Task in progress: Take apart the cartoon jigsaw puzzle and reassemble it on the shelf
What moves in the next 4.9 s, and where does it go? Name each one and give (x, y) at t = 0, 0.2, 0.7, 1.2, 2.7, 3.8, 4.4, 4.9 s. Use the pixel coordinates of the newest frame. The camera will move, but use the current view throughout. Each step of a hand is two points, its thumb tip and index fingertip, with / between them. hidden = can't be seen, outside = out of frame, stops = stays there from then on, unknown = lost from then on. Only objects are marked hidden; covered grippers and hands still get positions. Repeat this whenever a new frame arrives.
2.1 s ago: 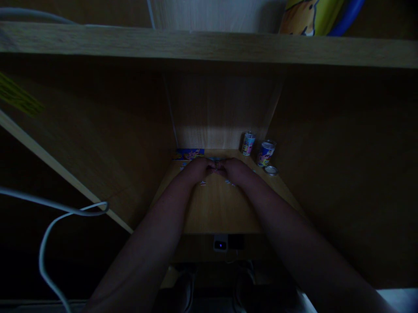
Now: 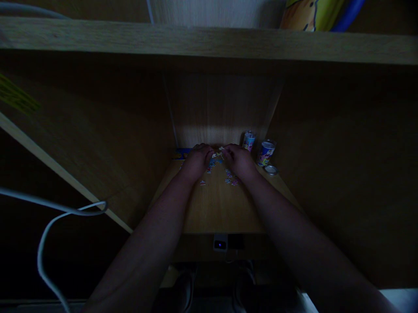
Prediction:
cartoon jigsaw puzzle pieces: (217, 157) (217, 157) (219, 164) (215, 172) (220, 174) stops
left hand: (212, 153)/(213, 155) (213, 152)/(214, 155) (213, 154)/(214, 158) (210, 160)/(210, 166) (217, 176)/(217, 175) (217, 168)/(217, 168) (221, 161)/(219, 158) (218, 166)/(216, 163)
right hand: (224, 151)/(222, 152) (223, 150)/(221, 151) (223, 151)/(222, 154) (216, 165)/(219, 167) (229, 170)/(228, 170) (229, 165)/(228, 167) (217, 161)/(219, 162) (229, 159)/(228, 159)

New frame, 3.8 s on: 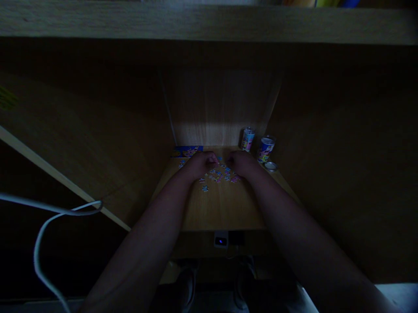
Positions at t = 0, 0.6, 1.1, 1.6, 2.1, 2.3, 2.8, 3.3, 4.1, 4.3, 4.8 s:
cartoon jigsaw puzzle pieces: (219, 170) (218, 168) (218, 169) (218, 171) (210, 173) (211, 175) (211, 171) stops
left hand: (216, 166)/(216, 166) (219, 159)/(218, 155) (217, 164)/(215, 160) (217, 166)/(218, 165) (220, 168)/(215, 169) (217, 170)/(217, 170) (209, 165)/(202, 169) (213, 170)/(210, 169) (200, 154)/(197, 155) (201, 157)/(198, 155) (212, 166)/(208, 167)
right hand: (228, 162)/(228, 164) (216, 158)/(217, 159) (228, 156)/(227, 156) (225, 164)/(224, 164) (213, 180)/(214, 179) (213, 178)/(214, 180) (220, 170)/(213, 174) (218, 164)/(214, 166) (214, 172)/(214, 172) (218, 166)/(216, 167) (218, 164)/(216, 162)

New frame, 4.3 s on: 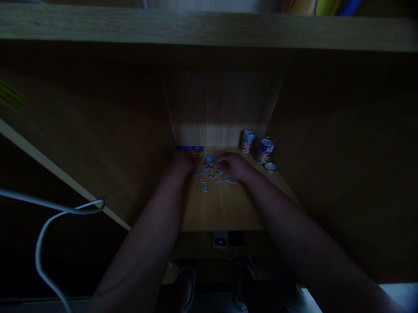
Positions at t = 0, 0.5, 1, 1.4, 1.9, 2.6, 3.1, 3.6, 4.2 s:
left hand: (201, 157)/(198, 156) (212, 166)/(208, 167) (212, 168)/(207, 170) (211, 169)/(206, 170) (209, 166)/(205, 165) (208, 165)/(204, 165) (205, 164)/(202, 161) stops
right hand: (218, 167)/(216, 168) (218, 164)/(216, 162) (216, 167)/(213, 168) (221, 166)/(217, 163) (225, 164)/(222, 162) (225, 162)/(225, 162) (223, 160)/(222, 161) (221, 164)/(220, 161) (221, 161)/(221, 164)

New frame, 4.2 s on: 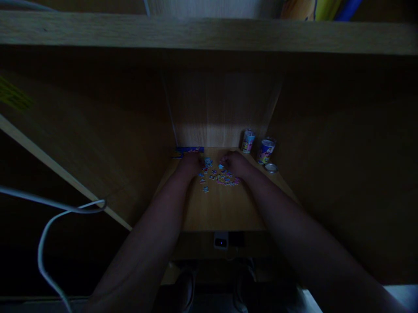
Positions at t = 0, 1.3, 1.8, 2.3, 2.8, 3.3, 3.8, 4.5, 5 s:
left hand: (206, 165)/(202, 163) (205, 165)/(201, 162) (205, 164)/(200, 162) (206, 164)/(201, 162) (206, 164)/(202, 162) (207, 163)/(201, 164) (208, 164)/(204, 163) (213, 160)/(210, 160) (213, 155)/(211, 157)
right hand: (221, 161)/(221, 165) (222, 162)/(221, 161) (223, 162)/(220, 162) (223, 160)/(219, 160) (216, 167)/(211, 170) (214, 170)/(210, 172) (214, 169)/(212, 172) (221, 158)/(220, 160) (220, 152)/(220, 156)

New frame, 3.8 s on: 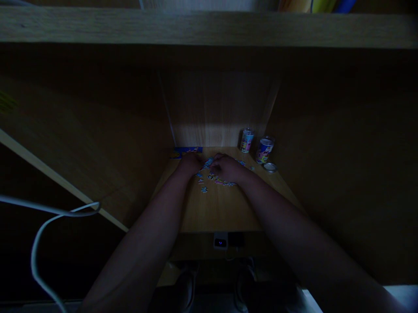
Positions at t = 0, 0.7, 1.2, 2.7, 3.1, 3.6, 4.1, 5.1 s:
left hand: (207, 164)/(202, 163) (212, 160)/(209, 160) (212, 155)/(209, 157) (216, 157)/(211, 160) (208, 157)/(205, 158) (208, 158)/(206, 158) (214, 159)/(209, 161) (216, 164)/(211, 164)
right hand: (213, 169)/(210, 172) (220, 158)/(219, 160) (219, 152)/(219, 156) (217, 151)/(216, 154) (219, 155)/(218, 161) (220, 160)/(222, 163) (221, 158)/(222, 162) (227, 166)/(224, 166)

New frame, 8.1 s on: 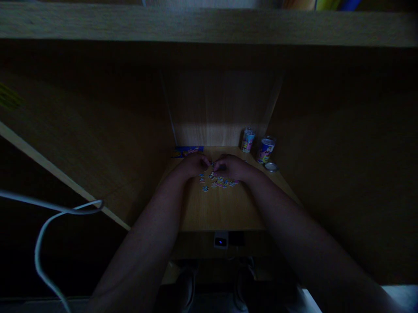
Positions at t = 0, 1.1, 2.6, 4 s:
cartoon jigsaw puzzle pieces: (216, 177) (214, 177) (219, 167) (219, 167)
left hand: (209, 168)/(210, 168) (210, 163)/(207, 163) (208, 200)/(209, 191) (221, 207)/(227, 196)
right hand: (215, 176)/(215, 174) (218, 174)/(217, 176) (223, 188)/(223, 192) (258, 188)/(254, 190)

